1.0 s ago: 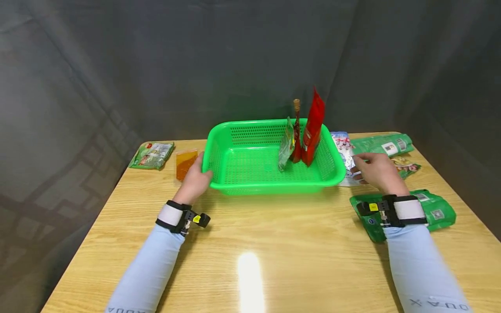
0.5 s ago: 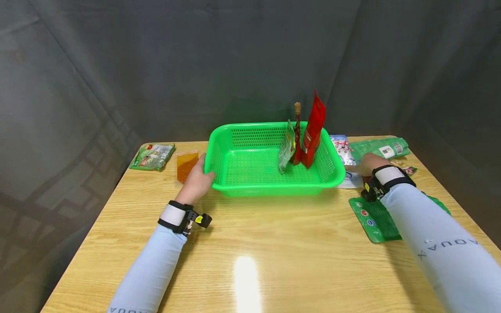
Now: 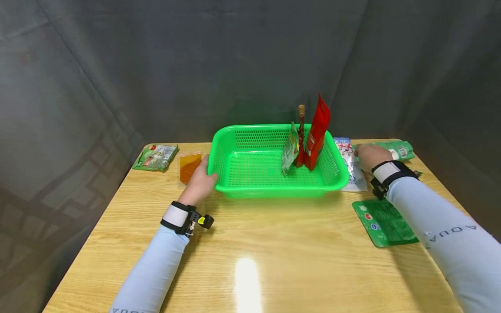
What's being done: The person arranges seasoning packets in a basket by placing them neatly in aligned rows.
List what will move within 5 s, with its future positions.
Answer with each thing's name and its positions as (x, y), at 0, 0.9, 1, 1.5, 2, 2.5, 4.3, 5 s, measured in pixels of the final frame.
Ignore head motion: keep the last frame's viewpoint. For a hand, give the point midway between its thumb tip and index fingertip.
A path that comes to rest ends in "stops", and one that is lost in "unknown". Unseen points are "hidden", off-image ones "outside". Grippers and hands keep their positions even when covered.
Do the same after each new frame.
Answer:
white and blue seasoning pouch: (349, 162) (350, 163) (349, 162) (349, 163) (349, 162) (346, 157) (366, 152) (343, 151)
right hand: (363, 162) (348, 163) (347, 165) (345, 163) (335, 165) (334, 165) (380, 152) (351, 151)

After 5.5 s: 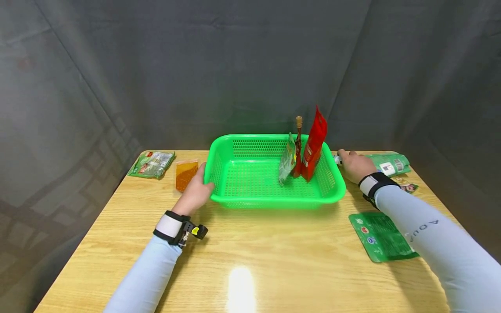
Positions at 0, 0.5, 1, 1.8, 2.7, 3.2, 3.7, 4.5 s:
white and blue seasoning pouch: (339, 161) (341, 163) (363, 165) (368, 179) (363, 168) (377, 158) (383, 129) (272, 138)
right hand: (347, 160) (353, 163) (371, 163) (377, 168) (370, 175) (381, 165) (374, 137) (278, 143)

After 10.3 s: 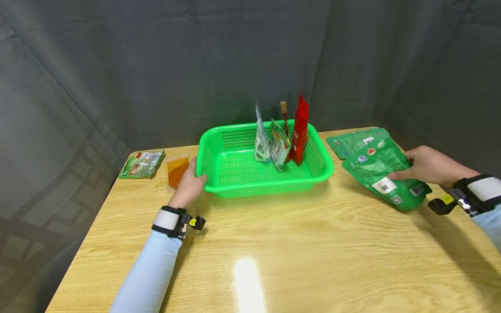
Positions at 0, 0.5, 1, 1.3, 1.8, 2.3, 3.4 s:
dark green pouch with round logos: (386, 174) (394, 169) (395, 169) (392, 171) (398, 163) (408, 123) (245, 128)
right hand: (398, 178) (397, 171) (395, 172) (398, 171) (402, 163) (403, 127) (252, 132)

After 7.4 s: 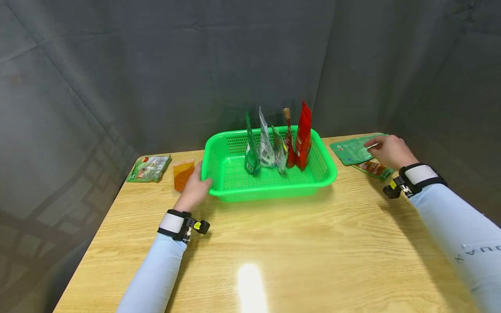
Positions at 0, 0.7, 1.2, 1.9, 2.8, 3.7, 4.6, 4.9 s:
light green salt pouch: (359, 149) (360, 150) (360, 149) (360, 148) (363, 142) (374, 130) (318, 140) (289, 148)
left hand: (208, 168) (206, 169) (207, 170) (206, 170) (207, 169) (206, 169) (202, 158) (232, 153)
right hand: (373, 148) (375, 148) (371, 148) (367, 149) (382, 143) (386, 131) (326, 140) (299, 151)

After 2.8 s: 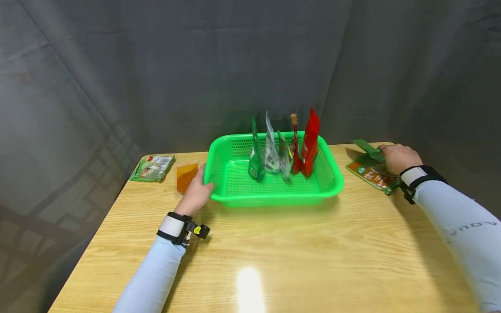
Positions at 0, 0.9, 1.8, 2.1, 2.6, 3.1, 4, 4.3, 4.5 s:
light green salt pouch: (372, 151) (384, 140) (325, 147) (295, 154) (251, 158) (240, 158) (224, 136) (226, 132) (230, 129)
left hand: (210, 172) (209, 172) (206, 161) (236, 156) (254, 164) (248, 167) (233, 148) (233, 143) (229, 139)
right hand: (391, 153) (398, 141) (334, 147) (305, 158) (260, 160) (270, 156) (337, 155) (337, 159) (337, 160)

